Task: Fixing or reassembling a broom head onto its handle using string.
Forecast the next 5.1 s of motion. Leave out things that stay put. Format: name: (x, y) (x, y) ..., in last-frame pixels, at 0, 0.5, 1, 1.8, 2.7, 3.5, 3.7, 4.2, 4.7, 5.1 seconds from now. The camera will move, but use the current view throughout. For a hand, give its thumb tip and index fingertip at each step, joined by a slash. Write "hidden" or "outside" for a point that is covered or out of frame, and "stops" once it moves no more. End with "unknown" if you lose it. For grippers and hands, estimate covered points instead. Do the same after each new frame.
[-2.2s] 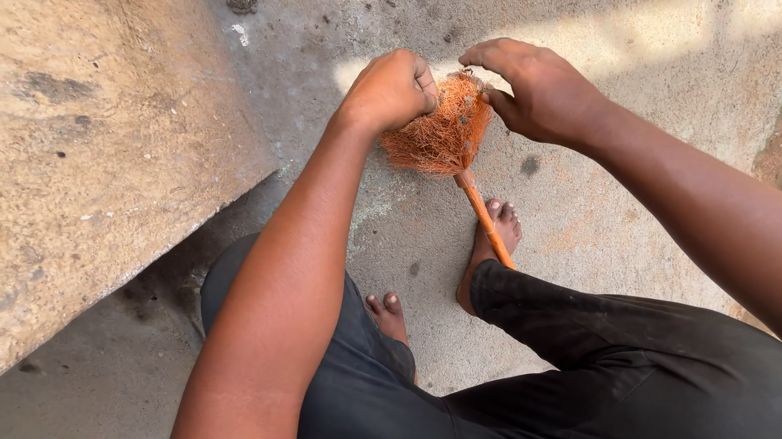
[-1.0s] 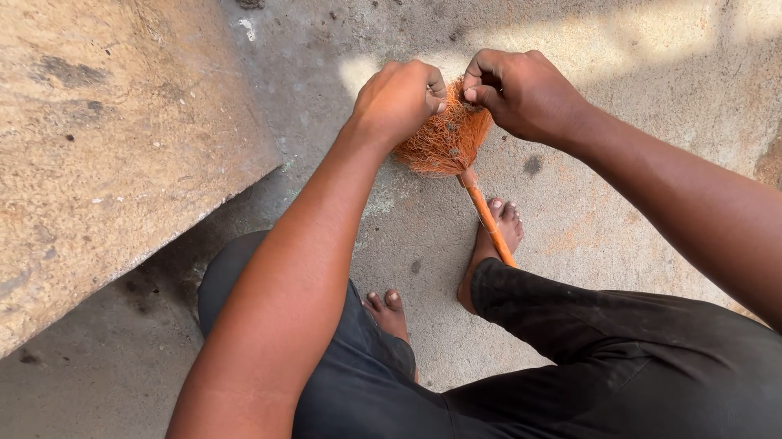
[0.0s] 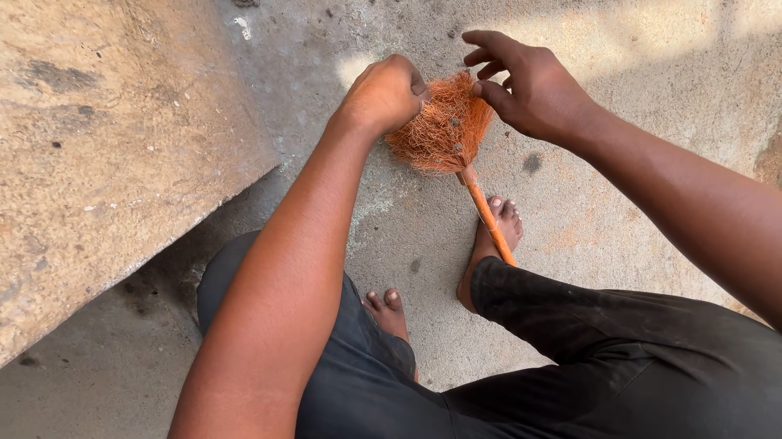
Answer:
left hand: (423, 101)/(423, 99) (419, 100)/(411, 98) (381, 41)/(372, 50) (418, 107)/(426, 103) (416, 112)/(422, 112) stops
right hand: (478, 85)/(468, 41) (480, 101)/(473, 85) (475, 96)/(483, 95) (486, 50)/(484, 46) (477, 76)/(482, 78) (473, 99)/(479, 94) (470, 94)/(475, 95) (485, 25)/(475, 24) (471, 100)/(473, 89) (471, 53)/(467, 49)

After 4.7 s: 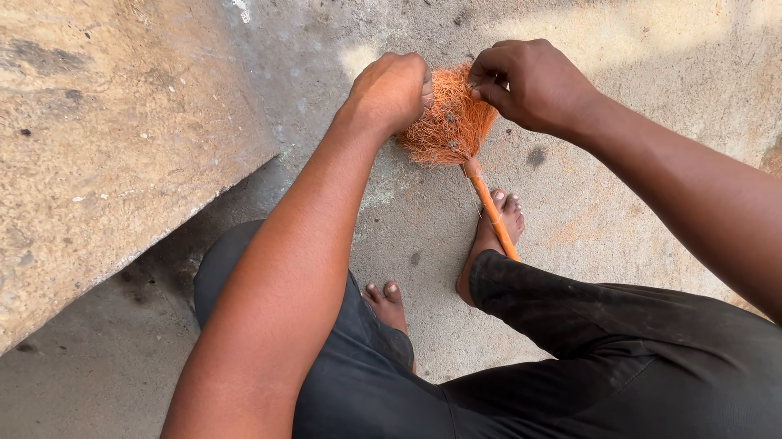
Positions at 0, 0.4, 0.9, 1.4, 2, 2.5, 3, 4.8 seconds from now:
orange broom: (462, 146) (461, 146) (463, 146) (467, 145) (464, 151) (464, 148) (465, 144) (524, 128)
left hand: (420, 103)/(421, 97) (415, 106)/(422, 99) (412, 107)/(422, 103) (403, 114)/(414, 111) (405, 115)/(411, 114) (411, 110)/(414, 111) (411, 112)/(412, 115) (462, 66)/(459, 64)
right hand: (477, 89)/(479, 78) (478, 40)/(474, 36) (496, 74)/(488, 40) (474, 68)/(475, 61) (498, 10)/(503, 7) (497, 126)/(518, 136) (477, 83)/(462, 57) (526, 64)/(536, 54)

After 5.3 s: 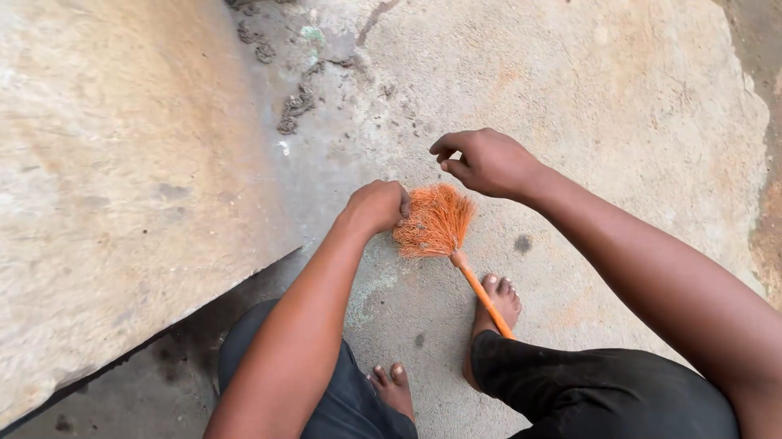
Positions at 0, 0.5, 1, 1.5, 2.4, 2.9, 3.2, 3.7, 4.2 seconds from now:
left hand: (393, 221)/(401, 216) (394, 220)/(403, 217) (398, 219)/(404, 218) (427, 217)/(414, 218) (412, 224)/(451, 196) (440, 210)/(438, 208) (452, 226)/(431, 220) (431, 239)/(422, 225) (415, 223)/(446, 189)
right hand: (446, 163)/(433, 143) (447, 135)/(461, 155) (474, 141)/(460, 119) (462, 143)/(445, 142) (463, 151)/(451, 133) (468, 145)/(455, 121) (478, 153)/(455, 118) (474, 149)/(456, 116) (476, 161)/(452, 120)

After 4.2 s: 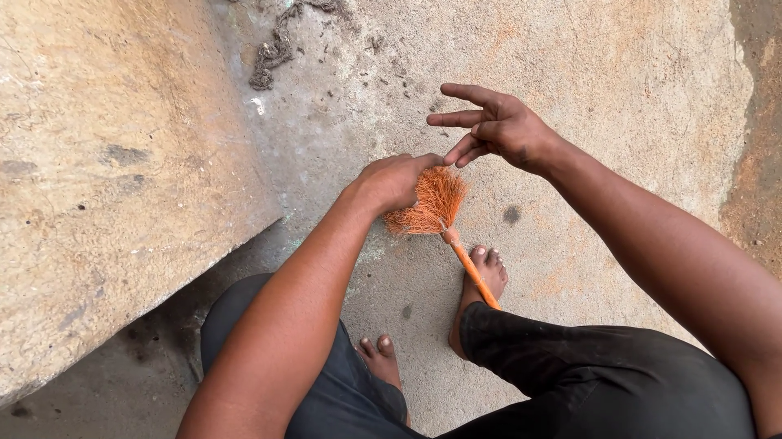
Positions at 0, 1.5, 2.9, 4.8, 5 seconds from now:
left hand: (407, 201)/(441, 164) (420, 192)/(415, 188) (420, 194)/(414, 190) unknown
right hand: (476, 133)/(450, 86) (447, 172)/(447, 174) (440, 155)/(446, 123) unknown

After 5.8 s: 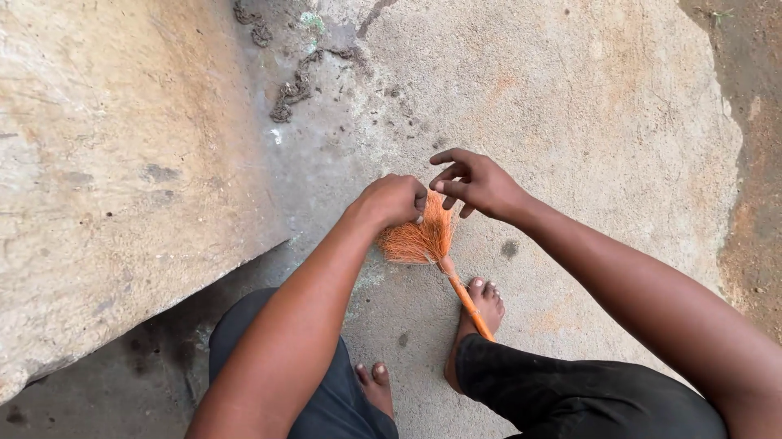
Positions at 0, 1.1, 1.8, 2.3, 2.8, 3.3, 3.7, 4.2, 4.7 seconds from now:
left hand: (417, 222)/(415, 213) (433, 235)/(417, 219) stops
right hand: (442, 183)/(435, 170) (461, 154)/(433, 155) (450, 173)/(440, 158) (460, 172)/(437, 148) (468, 174)/(444, 135) (466, 173)/(444, 134) (454, 176)/(443, 132) (464, 179)/(441, 135) (463, 179)/(440, 134)

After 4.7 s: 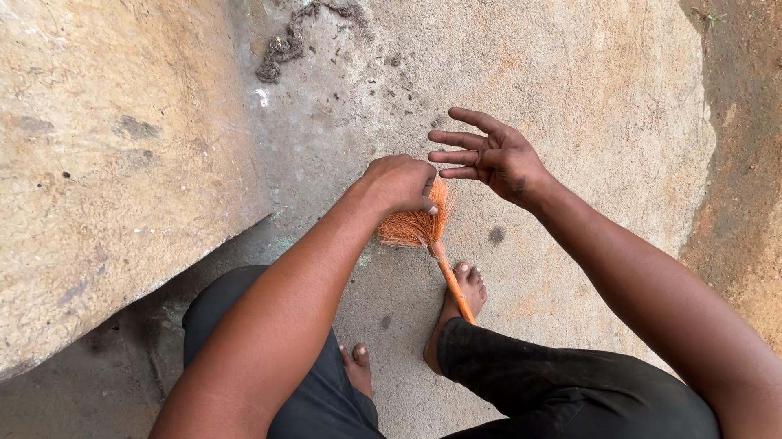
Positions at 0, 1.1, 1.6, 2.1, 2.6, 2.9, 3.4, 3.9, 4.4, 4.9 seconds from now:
left hand: (434, 218)/(418, 199) (430, 219)/(429, 205) (423, 207)/(424, 204) (429, 219)/(419, 212) stops
right hand: (475, 160)/(453, 109) (479, 160)/(459, 114) (485, 166)/(460, 118) (476, 149)/(451, 146) (474, 147)/(458, 152) (487, 144)/(453, 140) (497, 133)/(453, 132) (485, 140)/(453, 129) (481, 149)/(461, 123) (477, 154)/(466, 108)

